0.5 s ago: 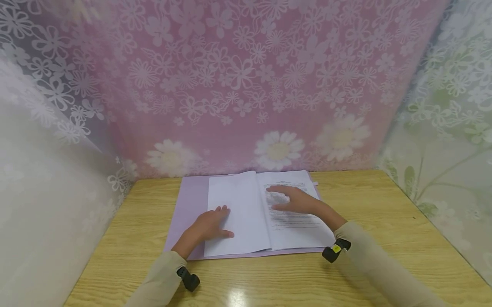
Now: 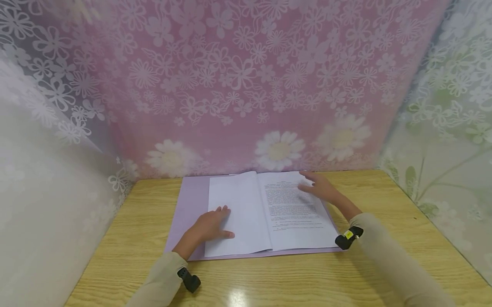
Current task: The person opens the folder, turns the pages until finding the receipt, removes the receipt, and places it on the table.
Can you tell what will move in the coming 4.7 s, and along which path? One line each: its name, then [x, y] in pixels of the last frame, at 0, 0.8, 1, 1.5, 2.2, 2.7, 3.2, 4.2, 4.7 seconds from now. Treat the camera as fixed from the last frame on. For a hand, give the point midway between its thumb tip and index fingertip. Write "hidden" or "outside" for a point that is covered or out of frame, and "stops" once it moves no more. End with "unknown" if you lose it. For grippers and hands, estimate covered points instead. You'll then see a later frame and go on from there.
white page with printed text: [294, 210] [294, 209] [294, 210] [294, 209] [295, 207] [294, 207] [290, 209] [272, 209] [264, 215]
right hand: [303, 179] [312, 182] [312, 182] [313, 180] [314, 178] [316, 184] [308, 198] [288, 215] [280, 216]

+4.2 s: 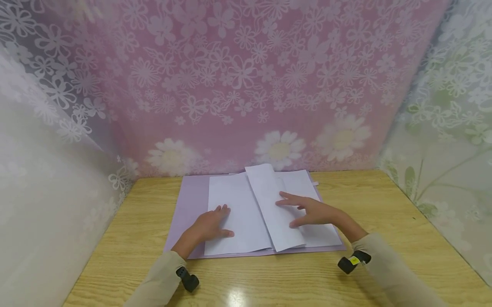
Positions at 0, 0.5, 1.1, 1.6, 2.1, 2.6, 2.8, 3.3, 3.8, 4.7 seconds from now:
white page with printed text: [273, 207] [263, 212] [254, 212] [249, 212] [246, 210] [241, 212] [239, 213] stops
left hand: [237, 220] [237, 221] [237, 220] [235, 213] [236, 209] [236, 213] [236, 216] stops
right hand: [288, 214] [280, 215] [272, 218] [268, 216] [265, 214] [263, 218] [263, 222] [260, 227] [260, 228] [290, 187]

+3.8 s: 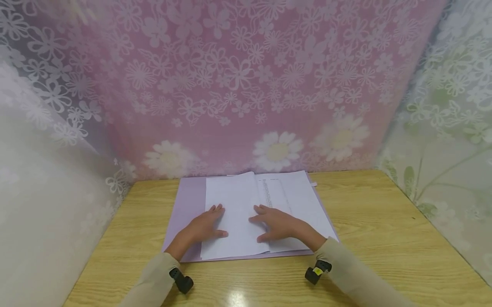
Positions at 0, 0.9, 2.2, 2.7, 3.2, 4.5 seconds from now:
right hand: [259, 229] [288, 188] [308, 174] [304, 170] [303, 169] [309, 182]

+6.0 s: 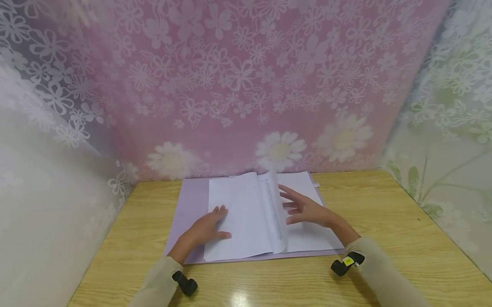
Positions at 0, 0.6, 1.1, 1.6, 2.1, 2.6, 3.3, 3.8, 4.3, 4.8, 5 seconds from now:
white page with printed table: [275, 210] [257, 209] [255, 211] [246, 214] [241, 215] stops
right hand: [287, 202] [283, 218] [281, 220] [271, 223] [263, 223] [260, 224] [258, 229] [258, 230] [262, 222] [297, 189] [306, 188]

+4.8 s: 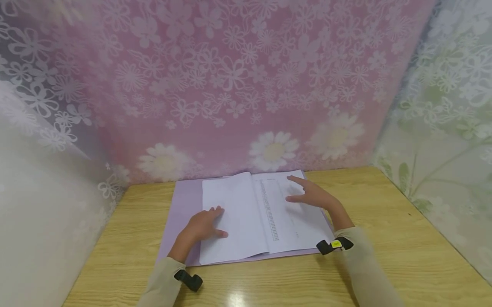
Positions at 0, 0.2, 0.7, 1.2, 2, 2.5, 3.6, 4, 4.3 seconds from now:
white page with printed table: [290, 211] [290, 211] [290, 211] [290, 213] [291, 223] [293, 218] [279, 218] [268, 211] [263, 213]
right hand: [291, 188] [300, 187] [306, 188] [305, 190] [307, 179] [310, 177] [292, 196] [285, 203] [283, 208]

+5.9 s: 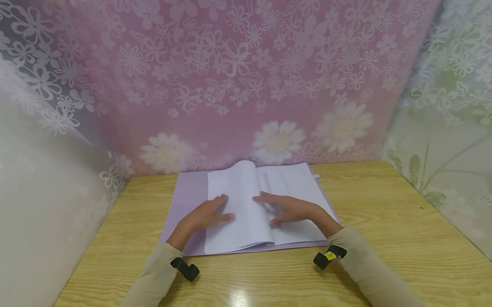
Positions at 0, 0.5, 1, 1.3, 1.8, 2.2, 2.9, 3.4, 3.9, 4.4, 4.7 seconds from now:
white page with printed table: [294, 192] [294, 192] [294, 192] [294, 192] [294, 192] [294, 192] [292, 198] [291, 203] stops
right hand: [267, 211] [263, 212] [262, 212] [267, 207] [300, 182] [309, 183] unknown

